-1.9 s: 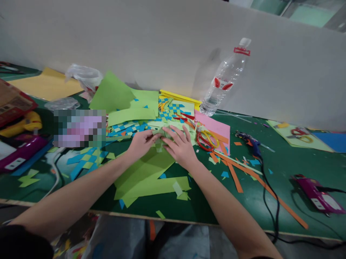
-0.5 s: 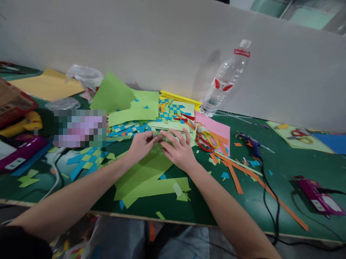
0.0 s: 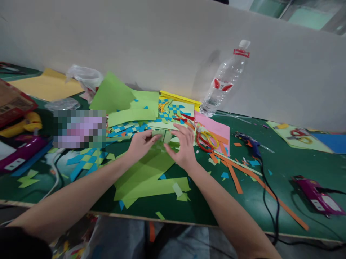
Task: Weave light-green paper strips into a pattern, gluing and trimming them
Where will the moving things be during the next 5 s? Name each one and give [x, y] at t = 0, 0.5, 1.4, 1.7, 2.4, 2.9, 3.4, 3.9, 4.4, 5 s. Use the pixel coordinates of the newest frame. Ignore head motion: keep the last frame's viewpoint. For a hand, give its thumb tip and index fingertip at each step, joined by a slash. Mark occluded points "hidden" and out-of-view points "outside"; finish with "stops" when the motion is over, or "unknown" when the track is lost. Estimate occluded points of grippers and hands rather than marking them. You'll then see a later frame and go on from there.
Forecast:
woven light-green paper strip piece: [163, 139] [164, 141] [168, 146] [168, 152] [168, 152] [168, 152] [168, 152] [168, 148] [169, 149] [170, 147]
left hand: [160, 136]/[150, 144] [160, 137]/[152, 144] [163, 137]/[162, 135] [165, 143]/[166, 139] [165, 142]/[165, 140] [166, 142]/[166, 140] [166, 142]/[167, 139] [164, 140]/[164, 136] [166, 141]/[164, 138] [166, 142]/[162, 138]
right hand: [166, 144]/[168, 133] [165, 143]/[168, 145] [172, 137]/[174, 144] [172, 136]/[178, 144] [173, 136]/[177, 144] [173, 137]/[175, 143] [173, 136]/[174, 138] [174, 135]/[174, 136] [175, 135]/[175, 137] [178, 132]/[178, 130]

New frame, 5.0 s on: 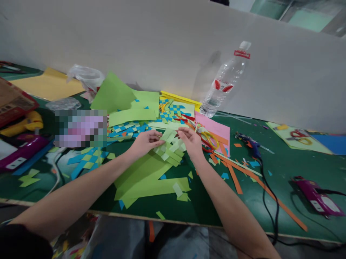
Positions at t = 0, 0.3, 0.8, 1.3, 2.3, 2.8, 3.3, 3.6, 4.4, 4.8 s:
woven light-green paper strip piece: [171, 147] [167, 141] [169, 143] [167, 144] [161, 141] [159, 137] [161, 136] [163, 135] [166, 133] [166, 135]
left hand: [167, 142]/[162, 139] [163, 137]/[158, 133] [167, 141]/[161, 138] [167, 145]/[167, 140] [167, 143]/[165, 140] [160, 132]/[158, 129] stops
right hand: [178, 132]/[178, 130] [176, 135]/[177, 137] [174, 136]/[177, 142] [173, 137]/[176, 142] [173, 136]/[175, 128] [166, 143]/[166, 145] [168, 142]/[169, 140] [171, 140]/[173, 141] [175, 137]/[178, 140] [174, 138]/[176, 140]

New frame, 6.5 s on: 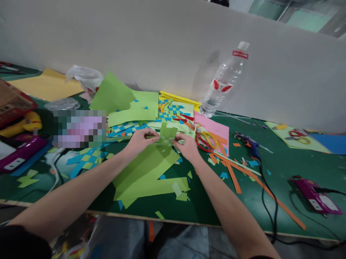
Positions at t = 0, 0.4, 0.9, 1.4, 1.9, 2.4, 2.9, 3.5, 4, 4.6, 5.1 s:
woven light-green paper strip piece: [166, 137] [165, 136] [165, 134] [158, 135] [158, 137] [158, 139] [158, 140] [158, 139] [159, 141] [161, 139] [161, 139]
left hand: [161, 138]/[158, 137] [161, 137]/[157, 134] [162, 137]/[160, 131] [158, 131]/[157, 128] [162, 136]/[159, 136] [163, 137]/[160, 138] [163, 137]/[159, 142] [162, 138]/[159, 142] [163, 139]/[160, 140] [162, 135]/[160, 137] [162, 135]/[162, 136]
right hand: [172, 141]/[172, 140] [173, 140]/[174, 139] [171, 137]/[173, 139] [165, 144]/[167, 139] [171, 137]/[171, 133] [169, 141]/[167, 135] [167, 143]/[164, 144] [167, 143]/[164, 145] [165, 146]/[165, 144] [167, 146]/[167, 142] [165, 146]/[167, 142]

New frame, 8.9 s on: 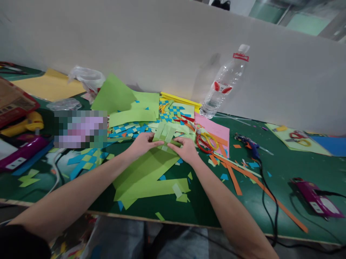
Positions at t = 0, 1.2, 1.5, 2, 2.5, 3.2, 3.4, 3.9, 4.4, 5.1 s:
woven light-green paper strip piece: [165, 136] [170, 140] [170, 142] [167, 150] stops
left hand: [166, 144]/[164, 140] [163, 137]/[162, 132] [163, 138]/[163, 133] [163, 140]/[164, 137] [164, 141]/[166, 138] stops
right hand: [168, 144]/[170, 145] [170, 141]/[171, 142] [172, 139]/[172, 142] [171, 140]/[173, 141] [175, 141]/[173, 140] [174, 141]/[172, 141] [174, 141]/[171, 140] [172, 141]/[170, 141] [173, 141]/[170, 141] [175, 137]/[174, 136]

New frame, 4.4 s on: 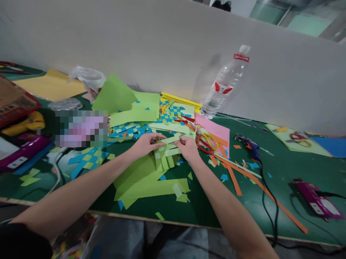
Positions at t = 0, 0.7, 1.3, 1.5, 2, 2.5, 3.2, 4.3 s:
woven light-green paper strip piece: [167, 152] [167, 150] [168, 139] [165, 138] [159, 140] [159, 140] [160, 141] [165, 136]
left hand: [167, 144]/[166, 140] [166, 142]/[165, 138] [162, 136]/[160, 127] [166, 142]/[164, 133] [165, 138]/[162, 137] [165, 137]/[161, 136] [165, 140]/[162, 138] [160, 133]/[159, 136]

